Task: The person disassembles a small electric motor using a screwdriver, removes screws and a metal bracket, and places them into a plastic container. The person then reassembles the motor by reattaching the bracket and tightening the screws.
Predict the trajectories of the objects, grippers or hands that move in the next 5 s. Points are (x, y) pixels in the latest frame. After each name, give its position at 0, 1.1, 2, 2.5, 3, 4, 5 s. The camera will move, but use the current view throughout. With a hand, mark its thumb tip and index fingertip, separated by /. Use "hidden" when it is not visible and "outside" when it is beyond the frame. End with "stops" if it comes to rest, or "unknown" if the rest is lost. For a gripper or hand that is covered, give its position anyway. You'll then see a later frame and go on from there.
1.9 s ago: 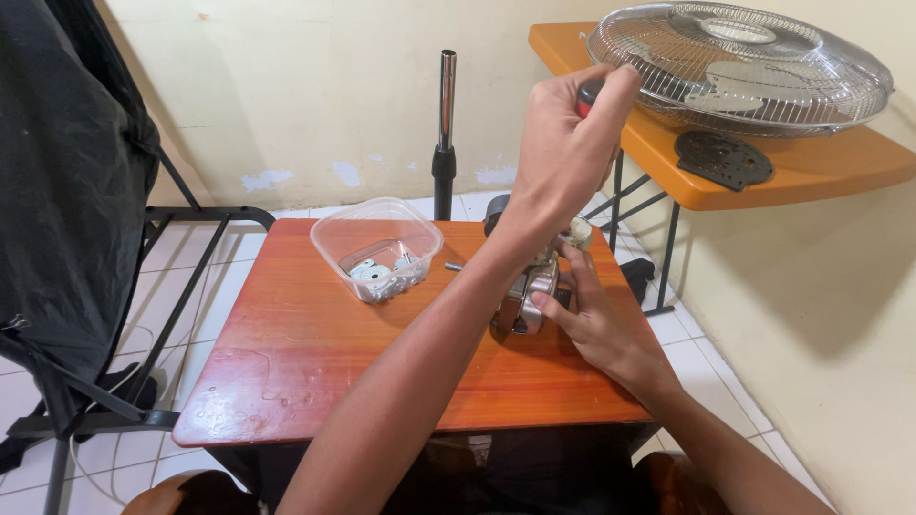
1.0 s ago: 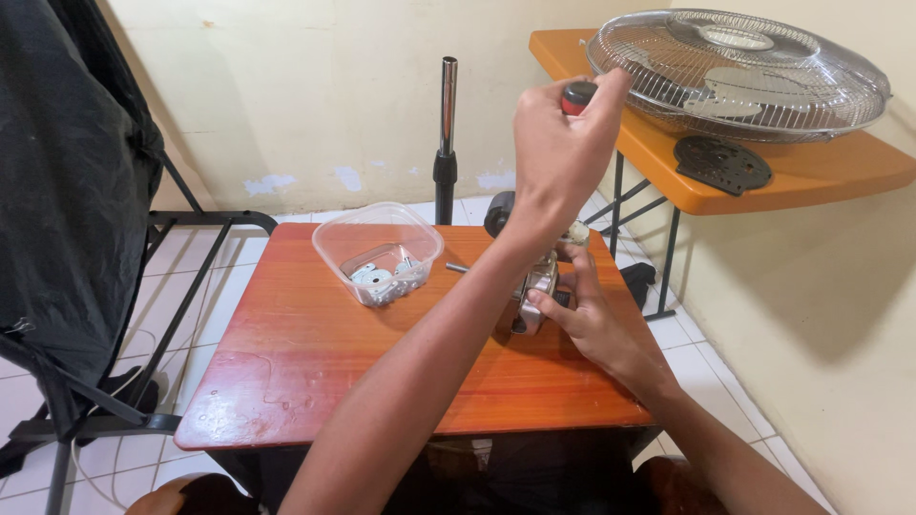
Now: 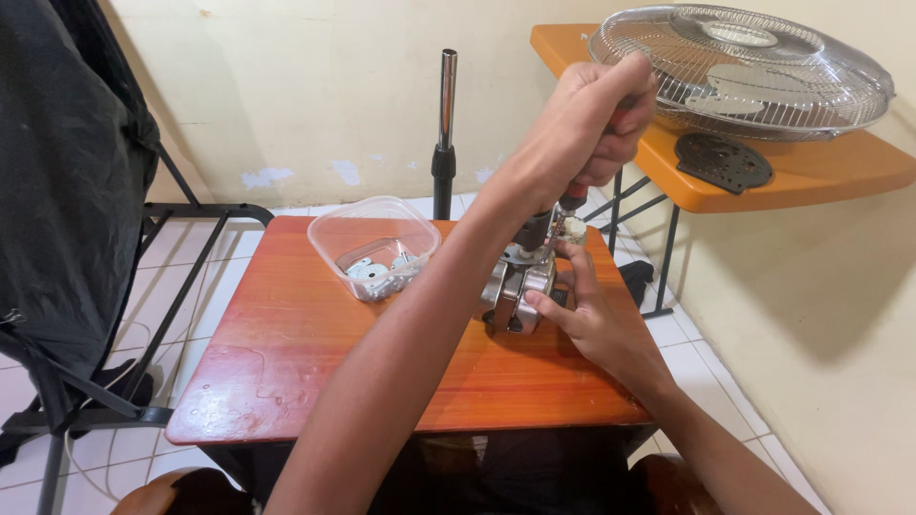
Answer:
red and black screwdriver: (584, 169) (571, 161) (575, 142) (568, 157) (570, 158) (573, 156) (427, 149)
metal screwdriver shaft: (557, 229) (560, 230) (548, 232) (542, 234) (534, 238) hidden (466, 223)
left hand: (644, 63)/(608, 121) (633, 78)/(602, 121) (601, 69)/(608, 83) (636, 106)/(597, 58) (640, 132)/(604, 86) (594, 187)/(599, 79) (468, 162)/(410, 91)

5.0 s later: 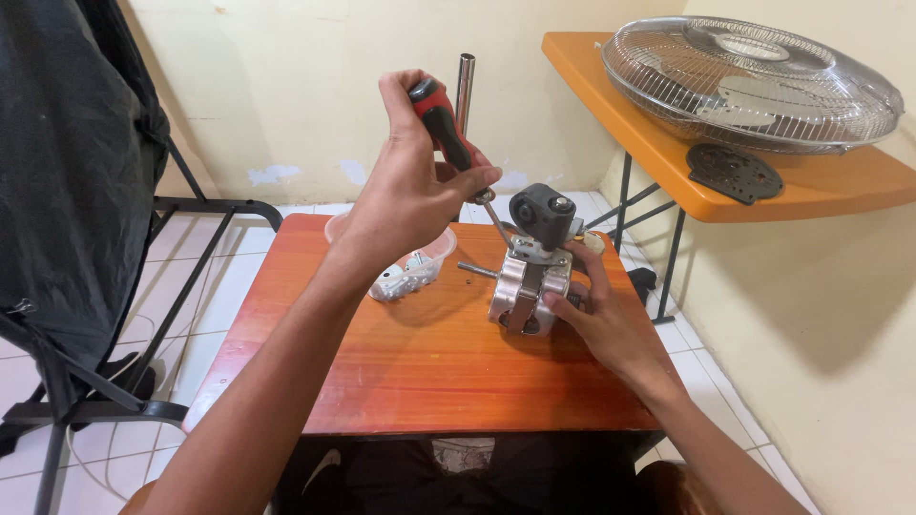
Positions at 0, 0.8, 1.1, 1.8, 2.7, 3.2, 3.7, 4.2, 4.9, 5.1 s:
red and black screwdriver: (455, 149) (452, 251) (440, 314) (457, 298) stops
silver fan motor with black mount: (532, 288) (533, 285) (536, 279) (535, 266) (506, 243) (511, 252) (539, 270) (530, 284) (532, 295) (531, 296)
metal screwdriver shaft: (498, 225) (431, 330) (421, 369) (362, 352) stops
left hand: (490, 163)/(436, 91) (476, 268)/(461, 196) (475, 312)/(473, 241) (547, 303)/(501, 239) (488, 241)/(472, 248) (492, 250)/(477, 248) (518, 306)/(497, 241) (523, 316)/(505, 247) (508, 329)/(507, 252) (490, 331)/(489, 251)
right hand: (543, 294)/(562, 245) (531, 328)/(565, 240) (533, 317)/(563, 238) (542, 277)/(568, 240) (573, 272)/(558, 264) (560, 256)/(525, 253) (588, 300)/(555, 270) (609, 310)/(620, 231) (543, 322)/(549, 247) (544, 320)/(544, 247)

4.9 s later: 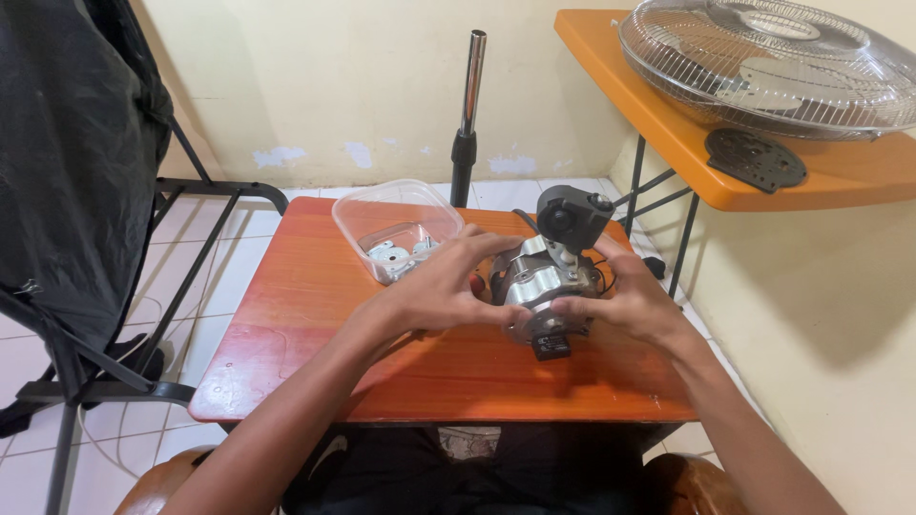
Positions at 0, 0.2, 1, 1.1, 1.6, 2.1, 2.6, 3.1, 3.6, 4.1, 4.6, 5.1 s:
red and black screwdriver: (474, 286) (474, 286) (470, 236) (470, 223) (435, 249) (431, 248) (430, 250) (429, 246) (430, 245) (522, 160) (596, 165) (614, 169)
metal screwdriver shaft: (374, 347) (374, 347) hidden hidden hidden (430, 315) (429, 316) (433, 313) (435, 310) (576, 267) hidden hidden
left hand: (520, 322)/(518, 242) (501, 323)/(500, 241) (470, 251)/(471, 194) (468, 237)/(467, 173) (445, 273)/(425, 181) (443, 279)/(420, 178) (440, 282)/(417, 180) (441, 278)/(412, 175) (442, 276)/(414, 174) (528, 214)/(457, 63) (586, 213)/(565, 68) (602, 218)/(600, 83)
right hand: (555, 315)/(560, 237) (556, 313)/(556, 238) (551, 306)/(556, 237) (553, 305)/(557, 238) (550, 303)/(556, 231) (552, 296)/(557, 234) (549, 298)/(558, 233) (571, 251)/(563, 235) (571, 243)/(567, 233) (522, 291)/(540, 243) (521, 289)/(548, 246) (528, 287)/(542, 245)

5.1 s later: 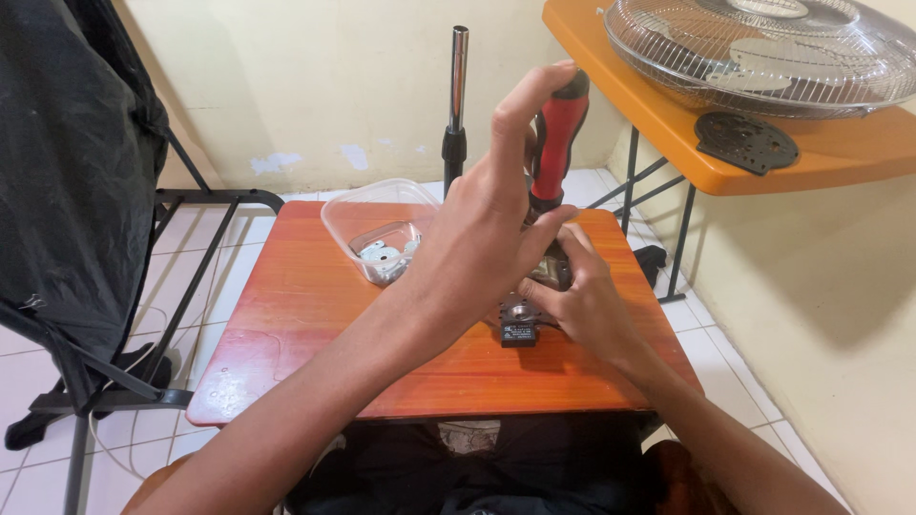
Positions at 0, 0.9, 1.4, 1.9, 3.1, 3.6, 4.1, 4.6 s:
red and black screwdriver: (552, 160) (568, 157) (558, 155) (561, 157) (578, 159) (578, 103) (575, 151) (581, 113)
left hand: (573, 210)/(551, 75) (603, 111)/(619, 58) (588, 100)/(623, 66) (610, 108)/(623, 59) (601, 39)/(623, 105) (627, 39)/(614, 116) (639, 60)/(589, 115) (601, 41)/(613, 82)

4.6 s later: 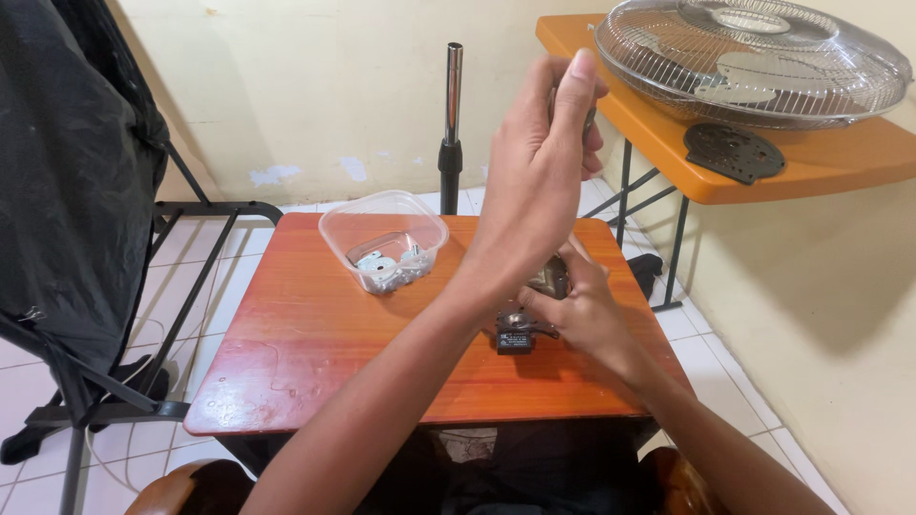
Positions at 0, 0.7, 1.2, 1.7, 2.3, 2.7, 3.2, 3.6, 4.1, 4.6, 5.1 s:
red and black screwdriver: (570, 129) (581, 124) (549, 164) (587, 146) (587, 140) (588, 134) (550, 158) (537, 161) (590, 133) (568, 170) (580, 163)
silver fan motor with black mount: (525, 293) (523, 294) (516, 293) (526, 292) (511, 291) (526, 295) (517, 295) (514, 297) (507, 296) (508, 298) (517, 305)
metal screwdriver shaft: hidden hidden (533, 251) hidden hidden hidden (542, 254) (538, 253) (536, 253) (534, 254) (500, 293)
left hand: (586, 64)/(600, 100) (638, 103)/(608, 144) (609, 118)/(562, 137) (606, 78)/(594, 97) (610, 90)/(606, 178) (588, 65)/(586, 151) (558, 59)/(543, 150) (523, 58)/(549, 137) (625, 73)/(628, 142) (626, 68)/(597, 137) (634, 155)/(618, 183)
right hand: (512, 288)/(526, 244) (504, 294)/(518, 245) (503, 298)/(515, 256) (516, 297)/(524, 258) (529, 292)/(529, 290) (511, 296)/(517, 246) (522, 302)/(524, 246) (520, 306)/(516, 247) (514, 299)/(518, 286) (509, 304)/(514, 253) (516, 302)/(525, 260)

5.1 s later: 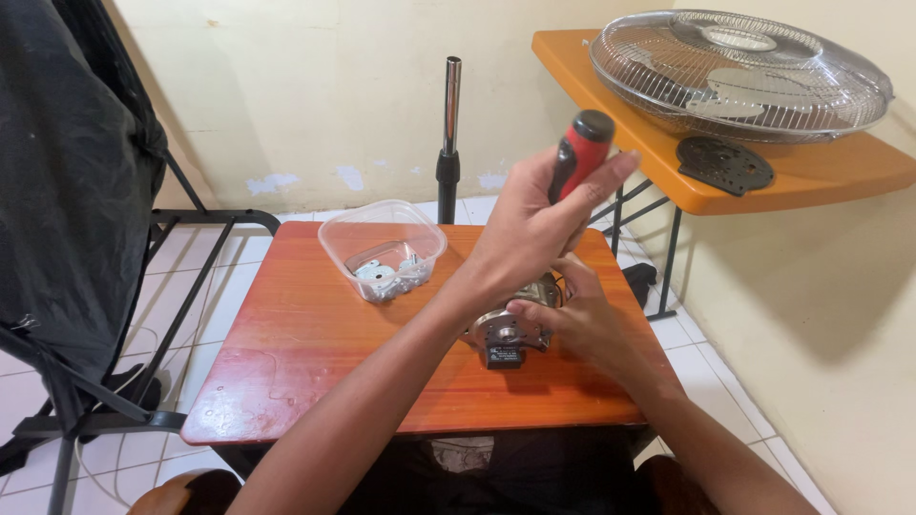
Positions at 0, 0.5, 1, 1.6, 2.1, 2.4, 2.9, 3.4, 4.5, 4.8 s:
red and black screwdriver: (575, 172) (503, 168) (518, 248) (450, 256) (420, 233) (408, 213) (347, 193) (320, 169) (346, 189) (401, 223)
metal screwdriver shaft: (498, 299) (465, 337) (462, 337) (443, 329) (437, 307) (435, 286) (410, 205) (448, 210) (460, 216) (490, 240)
left hand: (628, 165)/(613, 191) (550, 147)/(537, 180) (553, 268)/(522, 252) (468, 271)/(451, 267) (444, 247)/(441, 248) (436, 222)/(437, 228) (340, 157)/(393, 178) (307, 145)/(307, 148) (343, 163)/(326, 171) (401, 210)/(396, 216)
right hand: (512, 308)/(521, 266) (509, 308)/(514, 254) (508, 307)/(519, 262) (524, 318)/(519, 261) (550, 310)/(565, 244) (524, 243)/(544, 224) (444, 256)/(442, 245) (479, 251)/(478, 233) (486, 243)/(482, 224) (466, 257)/(463, 232)

